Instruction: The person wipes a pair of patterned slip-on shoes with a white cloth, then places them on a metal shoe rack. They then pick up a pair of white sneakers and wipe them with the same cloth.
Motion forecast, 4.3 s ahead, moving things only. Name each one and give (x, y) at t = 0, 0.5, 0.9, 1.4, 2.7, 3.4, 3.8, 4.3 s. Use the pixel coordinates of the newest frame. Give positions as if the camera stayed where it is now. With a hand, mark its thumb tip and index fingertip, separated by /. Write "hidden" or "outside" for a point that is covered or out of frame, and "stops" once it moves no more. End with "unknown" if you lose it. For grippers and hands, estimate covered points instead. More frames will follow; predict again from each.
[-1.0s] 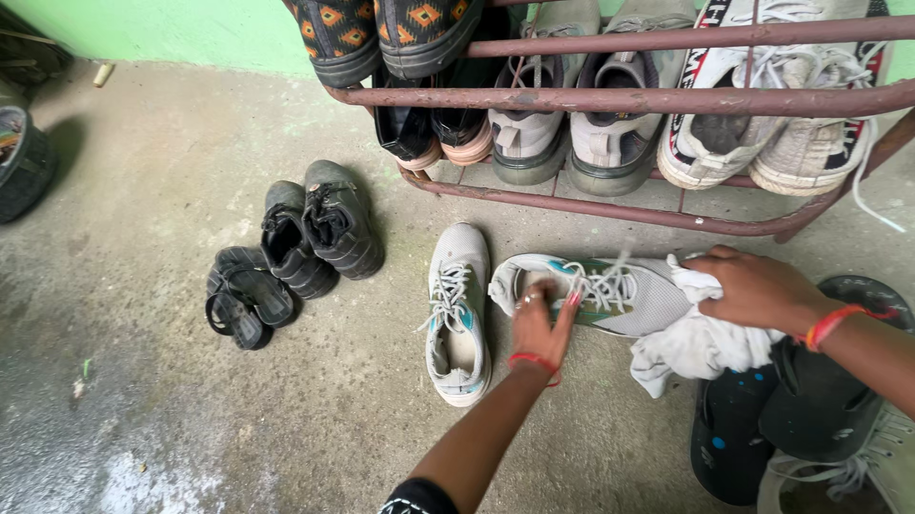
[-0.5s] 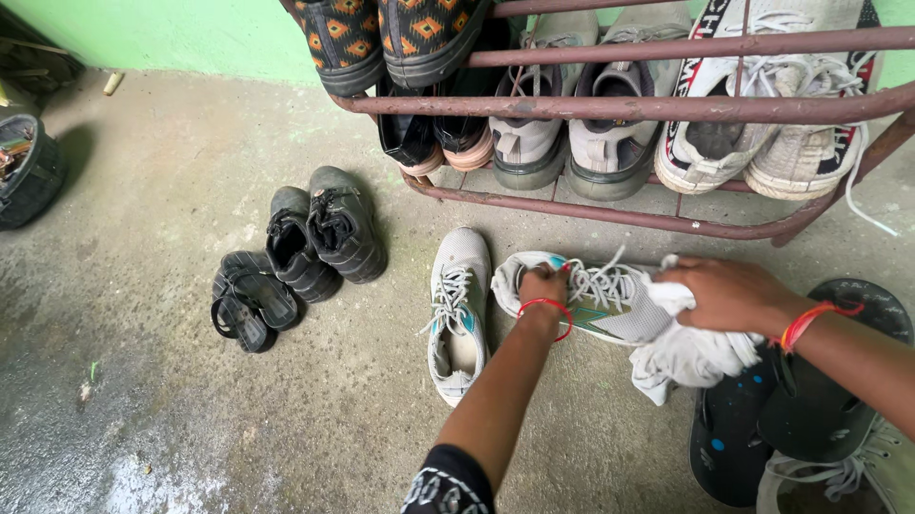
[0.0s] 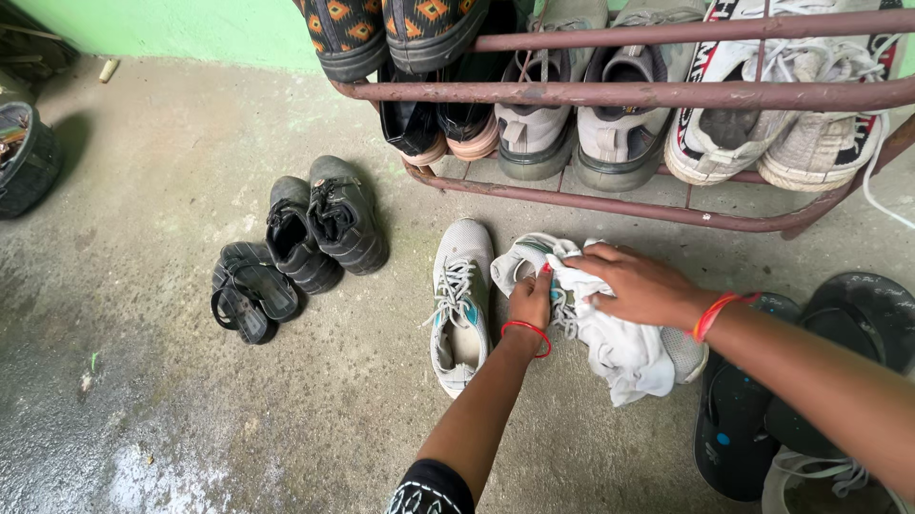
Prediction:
white cloth: (620, 340) (664, 351) (603, 333) (616, 340) (627, 342) (598, 328) stops
white sneaker with teal accents: (572, 303) (574, 301) (553, 299) (565, 296) (573, 297) (559, 289) stops
right hand: (593, 303)/(561, 256) (652, 315)/(635, 297) (561, 287)/(541, 249) (582, 291)/(565, 255) (624, 338)/(593, 304) (574, 316)/(561, 266) (581, 322)/(562, 266) (587, 318)/(567, 269)

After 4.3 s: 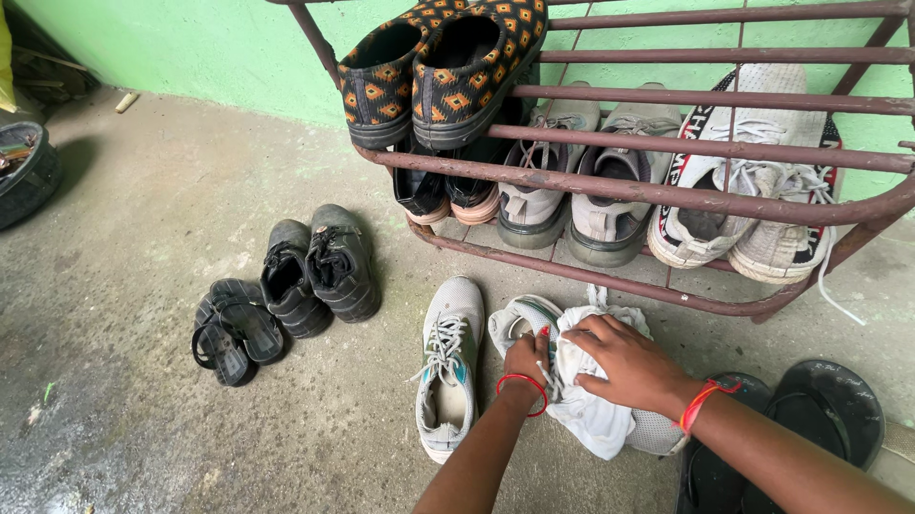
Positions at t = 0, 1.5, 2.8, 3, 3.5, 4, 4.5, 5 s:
white cloth: (595, 395) (624, 406) (675, 412) (654, 397) (653, 354) (746, 410) (699, 384) (581, 370)
white sneaker with teal accents: (552, 350) (572, 369) (576, 380) (569, 378) (588, 421) (607, 419) (566, 407) (536, 414)
left hand: (543, 332)/(537, 350) (538, 340)/(538, 340) (550, 338)/(530, 344) (563, 341)/(545, 333) (607, 399)/(601, 376) (622, 445)/(618, 446) (558, 426)/(570, 430) (484, 407)/(456, 375)
right hand: (582, 383)/(565, 334) (654, 404)/(627, 387) (691, 391)/(665, 365) (684, 362)/(668, 333) (653, 338)/(640, 311) (740, 380)/(728, 358) (698, 329)/(706, 318) (531, 372)/(536, 352)

